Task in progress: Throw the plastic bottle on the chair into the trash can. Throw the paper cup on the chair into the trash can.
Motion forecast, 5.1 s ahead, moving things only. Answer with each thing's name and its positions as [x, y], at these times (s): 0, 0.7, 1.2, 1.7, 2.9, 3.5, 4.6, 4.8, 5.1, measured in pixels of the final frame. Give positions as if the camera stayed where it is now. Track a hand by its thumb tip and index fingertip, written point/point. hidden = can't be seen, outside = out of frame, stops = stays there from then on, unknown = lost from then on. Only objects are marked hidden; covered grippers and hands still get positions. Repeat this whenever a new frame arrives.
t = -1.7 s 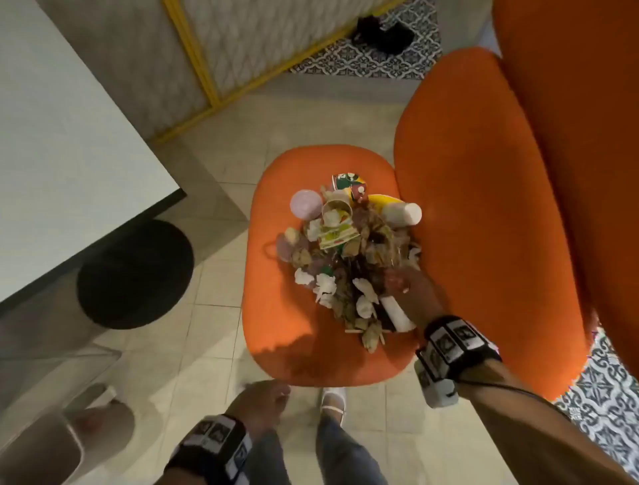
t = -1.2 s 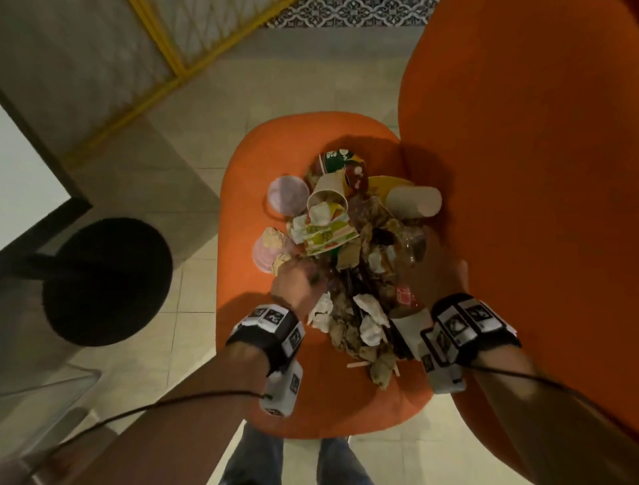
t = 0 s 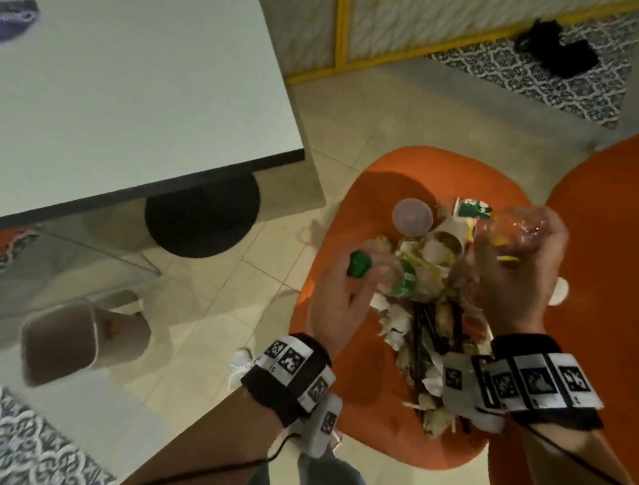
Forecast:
clear plastic bottle with green cap: [395, 276] [49, 365] [77, 351] [83, 337] stops
clear plastic bottle with red label: [509, 235] [77, 312] [55, 345] [84, 338] [84, 338] [84, 338] [84, 338] [84, 338] hidden
white paper cup: [445, 241] hidden hidden hidden [463, 231] [488, 232] [21, 366] outside outside
dented white paper cup: hidden hidden hidden hidden [480, 366] [492, 341] [131, 317] [67, 335] [20, 351]
left hand: [381, 267]/[374, 247] outside outside [87, 321]/[99, 314] [476, 237]/[447, 227] [489, 256]/[480, 217] [53, 353]/[57, 363] [10, 365]/[9, 376] outside
right hand: [480, 234]/[531, 211] outside/[9, 293] outside/[2, 310] [108, 307]/[125, 277] [464, 366]/[506, 354] [476, 339]/[528, 325] [95, 325]/[130, 289] [25, 345]/[65, 309] outside/[32, 319]

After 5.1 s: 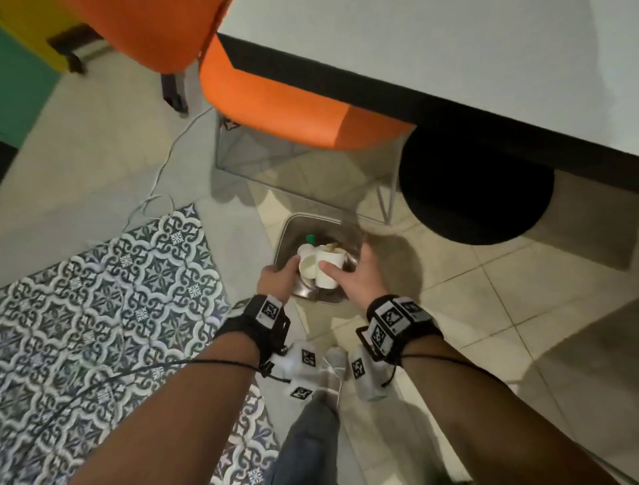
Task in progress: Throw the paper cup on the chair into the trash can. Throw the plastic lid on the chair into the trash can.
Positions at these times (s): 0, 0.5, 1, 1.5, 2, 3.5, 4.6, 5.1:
white paper cup: [309, 266] [357, 293] hidden hidden hidden hidden hidden hidden
dented white paper cup: [329, 268] [356, 261] [356, 261] [356, 261] [356, 261] [356, 261] hidden hidden
white paper cup: outside outside outside outside outside [444, 299] [567, 384] hidden
crushed yellow-green printed paper cup: outside outside outside outside outside [349, 288] [567, 362] hidden
left hand: [297, 254]/[283, 267] [454, 316]/[450, 330] outside outside outside [350, 296]/[341, 302] outside outside
right hand: [314, 265]/[354, 240] [508, 329]/[531, 298] outside outside outside [408, 319]/[439, 274] outside outside

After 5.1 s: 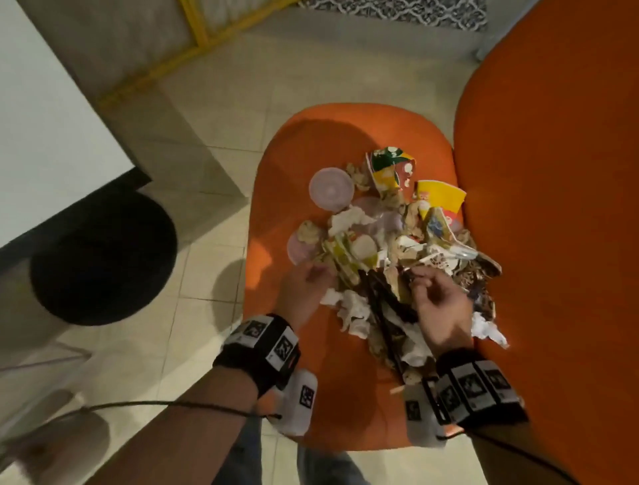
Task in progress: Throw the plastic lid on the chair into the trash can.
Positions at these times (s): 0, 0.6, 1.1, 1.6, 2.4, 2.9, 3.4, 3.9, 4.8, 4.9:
bunch of translucent plastic lids: [332, 189] [339, 188] [335, 179] [298, 259] [299, 289] [304, 275] [315, 252] [352, 205] [392, 180] [388, 180]
bunch of translucent plastic lids: [383, 222] [383, 222] [375, 222] [386, 216] [368, 216] [380, 213] [416, 227] [431, 267] [389, 224] [389, 224]
left hand: [330, 271]/[333, 274] [357, 204]/[335, 180] [336, 175]/[335, 160] [308, 250]/[301, 238] [312, 284]/[313, 272] [315, 274]/[329, 249] [322, 240]/[320, 217] [361, 196]/[343, 195] [400, 175]/[394, 165] [396, 175]/[390, 161]
right hand: [420, 281]/[409, 272] [424, 247]/[419, 235] [378, 225]/[391, 205] [400, 213]/[391, 203] [366, 221]/[369, 182] [377, 214]/[379, 183] [415, 215]/[415, 211] [425, 257]/[420, 247] [397, 204]/[402, 188] [395, 205]/[402, 189]

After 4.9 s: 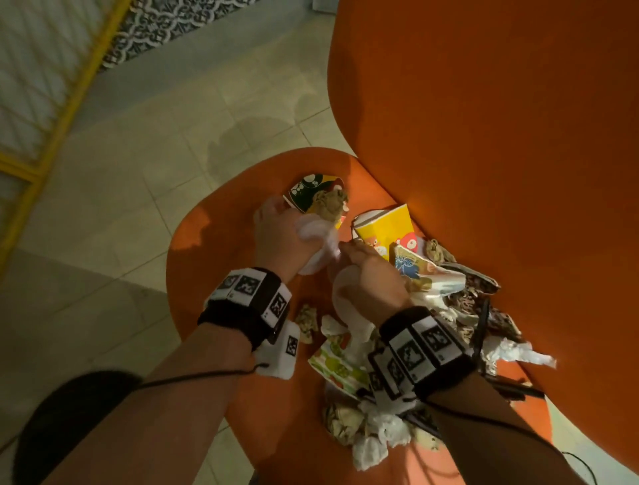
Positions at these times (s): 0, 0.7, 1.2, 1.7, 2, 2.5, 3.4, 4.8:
bunch of translucent plastic lids: [316, 243] [315, 251] [300, 257] [281, 286] [272, 290] [292, 295] [362, 336] [318, 278]
bunch of translucent plastic lids: [348, 295] [340, 304] [339, 311] [332, 308] [342, 301] [383, 312] [361, 270] hidden
left hand: [320, 238]/[303, 222] [327, 253]/[307, 230] [307, 248]/[287, 239] [290, 277]/[271, 281] [279, 279]/[260, 285] [293, 281]/[272, 267] [369, 325]/[348, 318] [317, 264]/[302, 267]
right hand: [343, 278]/[338, 250] [338, 279]/[334, 246] [336, 282]/[336, 262] [336, 287]/[333, 285] [350, 290]/[342, 275] [380, 307]/[385, 292] [367, 276]/[365, 251] [406, 352]/[389, 333]

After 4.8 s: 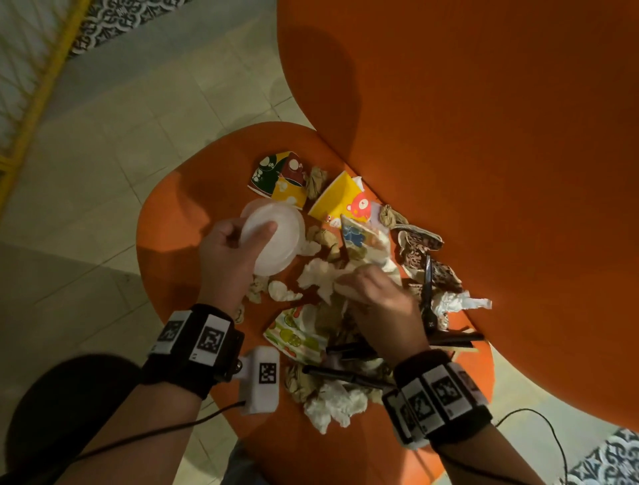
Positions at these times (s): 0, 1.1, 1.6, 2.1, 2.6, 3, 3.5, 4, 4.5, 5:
bunch of translucent plastic lids: [273, 237] [375, 235] [360, 238] [345, 238] [332, 229] [239, 296] [277, 390] [336, 448] [319, 404] [328, 406]
bunch of translucent plastic lids: hidden [398, 326] [385, 338] [385, 321] [390, 298] [377, 332] [383, 424] [379, 391] [372, 378] [375, 343]
left hand: [270, 223]/[258, 228] [394, 231]/[384, 212] [375, 236]/[378, 205] [355, 235]/[353, 203] [342, 229]/[323, 193] [224, 286]/[208, 269] [271, 369]/[258, 349] [341, 425]/[332, 399] [321, 386]/[307, 364] [326, 384]/[314, 368]
right hand: [354, 300]/[339, 285] [384, 317]/[386, 286] [371, 328]/[384, 295] [371, 313]/[377, 285] [374, 297]/[390, 250] [365, 333]/[381, 298] [364, 436]/[345, 380] [365, 406]/[338, 350] [361, 401]/[341, 348] [364, 354]/[353, 311]

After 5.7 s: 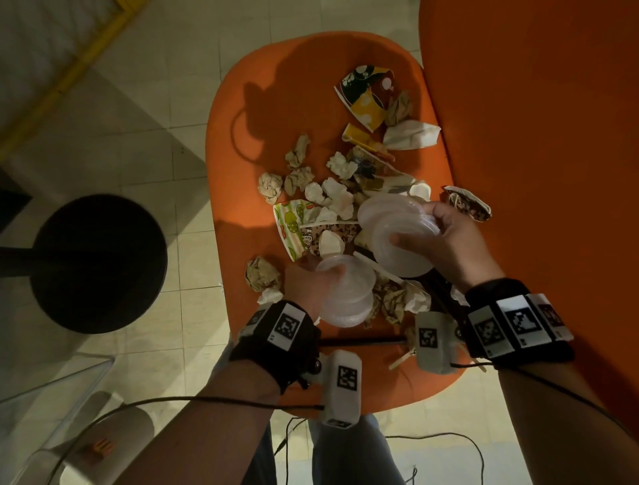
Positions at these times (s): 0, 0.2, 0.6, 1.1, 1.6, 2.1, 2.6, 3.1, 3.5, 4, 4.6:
bunch of translucent plastic lids: [344, 290] [351, 288] [332, 291] [340, 263] [323, 250] [282, 217] [194, 348] outside outside outside outside
bunch of translucent plastic lids: [399, 235] [408, 236] [418, 266] [383, 304] [366, 292] [377, 278] [273, 319] outside outside outside outside
left hand: [343, 261]/[331, 265] [348, 259]/[326, 257] [323, 256]/[310, 249] [338, 236]/[337, 230] [329, 227]/[335, 229] [292, 189]/[293, 189] [193, 297]/[202, 300] outside outside outside outside
right hand: [393, 236]/[403, 212] [399, 236]/[410, 213] [410, 262]/[413, 242] [374, 296]/[354, 272] [363, 291]/[358, 273] [374, 272]/[389, 228] [285, 301]/[287, 273] outside outside outside outside

